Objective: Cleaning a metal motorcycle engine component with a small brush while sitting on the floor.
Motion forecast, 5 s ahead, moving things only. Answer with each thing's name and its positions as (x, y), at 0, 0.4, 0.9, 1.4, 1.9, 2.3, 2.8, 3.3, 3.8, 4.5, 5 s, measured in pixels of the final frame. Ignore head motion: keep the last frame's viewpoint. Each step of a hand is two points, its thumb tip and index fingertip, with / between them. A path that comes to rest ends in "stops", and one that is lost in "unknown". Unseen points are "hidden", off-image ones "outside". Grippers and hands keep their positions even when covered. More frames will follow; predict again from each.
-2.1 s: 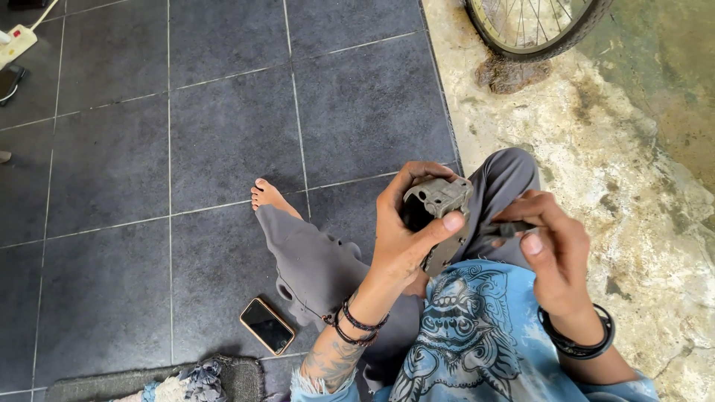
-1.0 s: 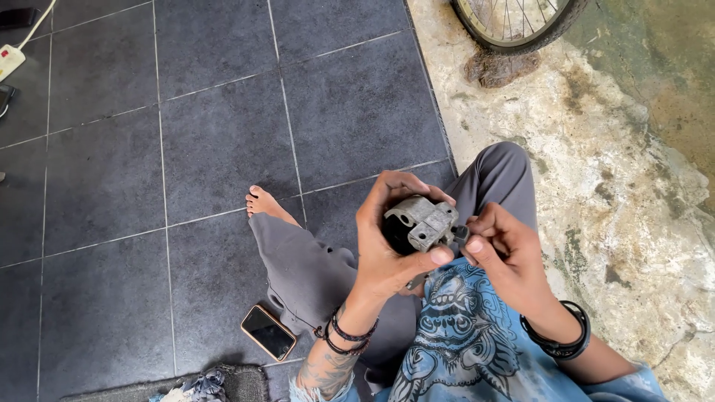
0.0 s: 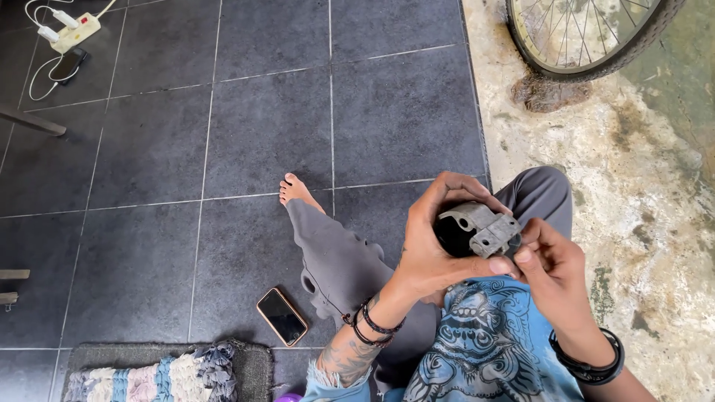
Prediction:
gray metal engine component: (477, 232) (474, 235) (460, 229) (463, 228) (461, 226) (464, 226) (462, 227) (467, 226) (476, 196) (465, 216) (465, 218)
small black brush: (517, 247) (516, 248) (510, 233) (515, 251) (494, 284) (498, 279) (512, 255) (516, 253) (535, 226) (520, 227) (520, 248)
left hand: (509, 271)/(485, 197) (505, 276)/(486, 201) (484, 247)/(466, 191) (495, 241)/(471, 191) (494, 245)/(470, 193) (500, 245)/(473, 191) (492, 240)/(466, 182) (473, 224)/(463, 165) (486, 183)/(474, 155) (494, 231)/(480, 172) (483, 226)/(477, 182)
right hand: (518, 250)/(520, 250) (516, 250)/(517, 254) (518, 234)/(519, 244) (511, 255)/(518, 257) (484, 288)/(499, 282) (488, 282)/(502, 280) (506, 256)/(513, 256) (493, 271)/(480, 211) (477, 232)/(504, 192) (528, 234)/(541, 236) (518, 263)/(528, 255)

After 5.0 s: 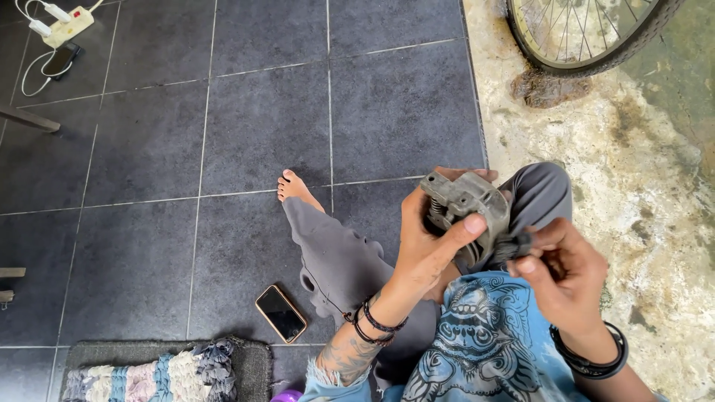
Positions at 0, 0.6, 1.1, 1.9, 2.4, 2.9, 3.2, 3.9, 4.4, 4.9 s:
gray metal engine component: (467, 216) (461, 216) (459, 217) (466, 221) (453, 215) (451, 215) (466, 224) (455, 215) stops
small black brush: (523, 246) (518, 244) (505, 245) (525, 223) (509, 239) (502, 247) (527, 227) (505, 245) (513, 246) (508, 252)
left hand: (485, 223)/(479, 178) (467, 211)/(477, 181) (454, 200)/(477, 183) (449, 206)/(461, 184) (426, 185)/(470, 178) (425, 185)/(453, 177) (453, 196)/(477, 189) (426, 187)/(427, 178) (440, 190)/(447, 176) (428, 182)/(470, 181)
right hand: (521, 261)/(530, 253) (513, 256)/(527, 250) (504, 259)/(514, 254) (526, 235)/(536, 235) (500, 254)/(514, 252) (497, 261)/(509, 259) (522, 241)/(536, 239) (499, 259)/(512, 257) (505, 260)/(520, 259) (499, 265)/(516, 263)

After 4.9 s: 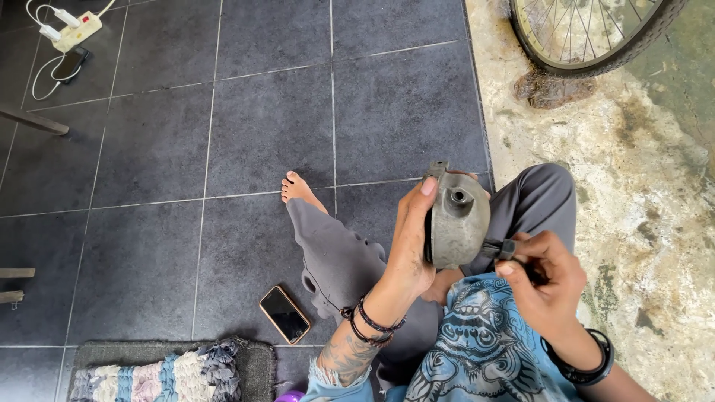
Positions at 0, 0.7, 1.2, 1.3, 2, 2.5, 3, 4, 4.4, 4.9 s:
gray metal engine component: (457, 217) (465, 218) (458, 215) (455, 213) (457, 220) (470, 228) (468, 228) (469, 227) (467, 224) (460, 222)
small black brush: (508, 251) (503, 264) (501, 258) (501, 256) (485, 274) (483, 287) (491, 270) (482, 293) (481, 291) (481, 275)
left hand: (428, 182)/(470, 180) (431, 183)/(470, 181) (442, 159)/(459, 167) (431, 159)/(466, 163) (422, 179)/(471, 176) (441, 187)/(487, 196) (437, 186)/(473, 199) (438, 185)/(486, 192) (436, 186)/(482, 189) (427, 186)/(474, 185)
right hand: (500, 264)/(517, 262) (492, 279)/(508, 251) (502, 257)/(498, 254) (500, 255)/(500, 257) (483, 285)/(482, 271) (478, 298)/(482, 290) (488, 279)/(477, 269) (475, 305)/(489, 297) (481, 306)/(486, 291) (475, 284)/(481, 276)

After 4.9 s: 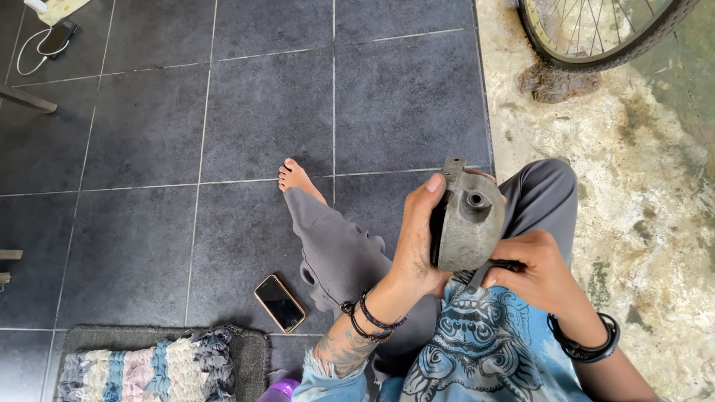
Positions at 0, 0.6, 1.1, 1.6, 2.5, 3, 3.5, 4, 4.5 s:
gray metal engine component: (467, 218) (462, 210) (454, 194) (458, 194) stops
small black brush: (483, 271) (496, 258) (503, 249) (493, 258) (501, 259) (498, 256) (497, 255) (499, 257) (504, 257)
left hand: (435, 180)/(482, 181) (419, 174)/(474, 171) (461, 188)/(462, 154) (468, 194)/(467, 152) (474, 196)/(470, 153) (478, 201)/(464, 154) stops
right hand: (477, 280)/(483, 273) (491, 266)/(502, 264) (500, 253)/(509, 243) (488, 262)/(492, 254) (500, 260)/(500, 251) (494, 256)/(496, 255) (495, 258)/(495, 250) (494, 262)/(497, 252) (505, 260)/(499, 255)

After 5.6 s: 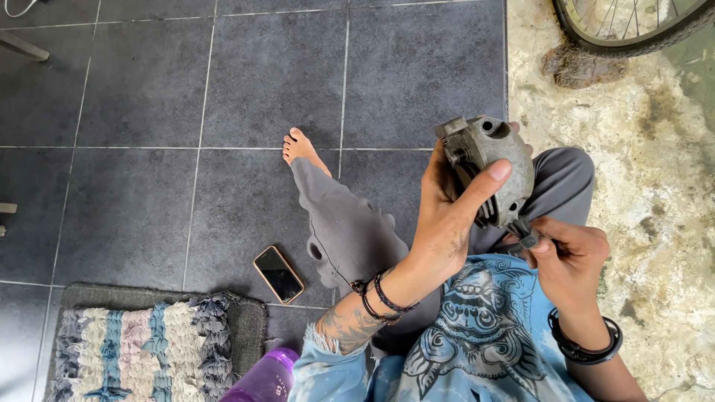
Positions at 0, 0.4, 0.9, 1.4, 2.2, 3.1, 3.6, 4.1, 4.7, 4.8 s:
gray metal engine component: (488, 171) (495, 183) (511, 192) (506, 190) (516, 195) (507, 202) (506, 216) stops
small black brush: (530, 238) (545, 233) (562, 255) (550, 248) (583, 227) (571, 240) (568, 238) (567, 239) (574, 238) (561, 244)
left hand: (504, 175)/(492, 127) (532, 216)/(505, 126) (550, 239)/(536, 160) (539, 210)/(521, 134) (555, 223)/(533, 149) (551, 236)/(530, 172) (481, 174)/(532, 175) (486, 172)/(530, 179) (499, 177)/(536, 181) (492, 175)/(531, 172)
right hand: (534, 241)/(526, 230) (550, 234)/(529, 238) (561, 254)/(555, 246) (553, 247)/(540, 243) (587, 235)/(620, 216) (574, 247)/(615, 219) (571, 247)/(608, 224) (570, 249)/(606, 224) (577, 247)/(616, 224) (564, 257)/(598, 231)

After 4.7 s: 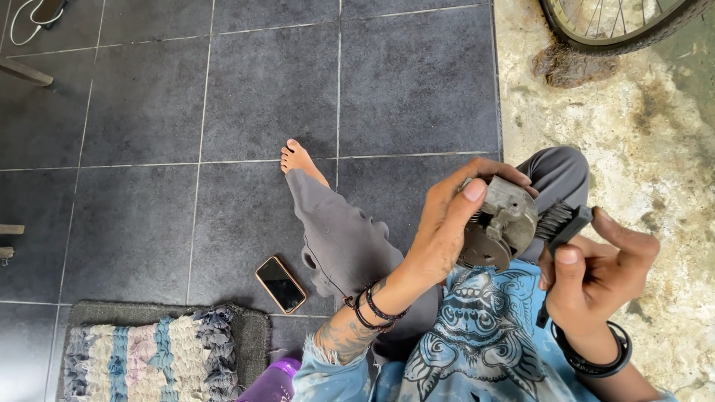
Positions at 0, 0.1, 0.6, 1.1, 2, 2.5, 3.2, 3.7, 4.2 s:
small black brush: (563, 238) (552, 244) (553, 243) (560, 242) (569, 237) (564, 239) (565, 242) (569, 238) (550, 252)
left hand: (481, 181)/(521, 183) (474, 180)/(515, 174) (463, 174)/(514, 173) (477, 179)/(523, 181) (480, 178)/(527, 193) (479, 179)/(525, 193) (492, 190)/(526, 192) (491, 192)/(528, 196) (457, 174)/(511, 183)
right hand: (567, 246)/(603, 222) (555, 257)/(586, 230) (556, 255)/(589, 229) (566, 252)/(600, 226) (573, 247)/(611, 222) (569, 248)/(606, 224) (570, 254)/(607, 229) (573, 250)/(608, 224) (557, 263)/(590, 236)

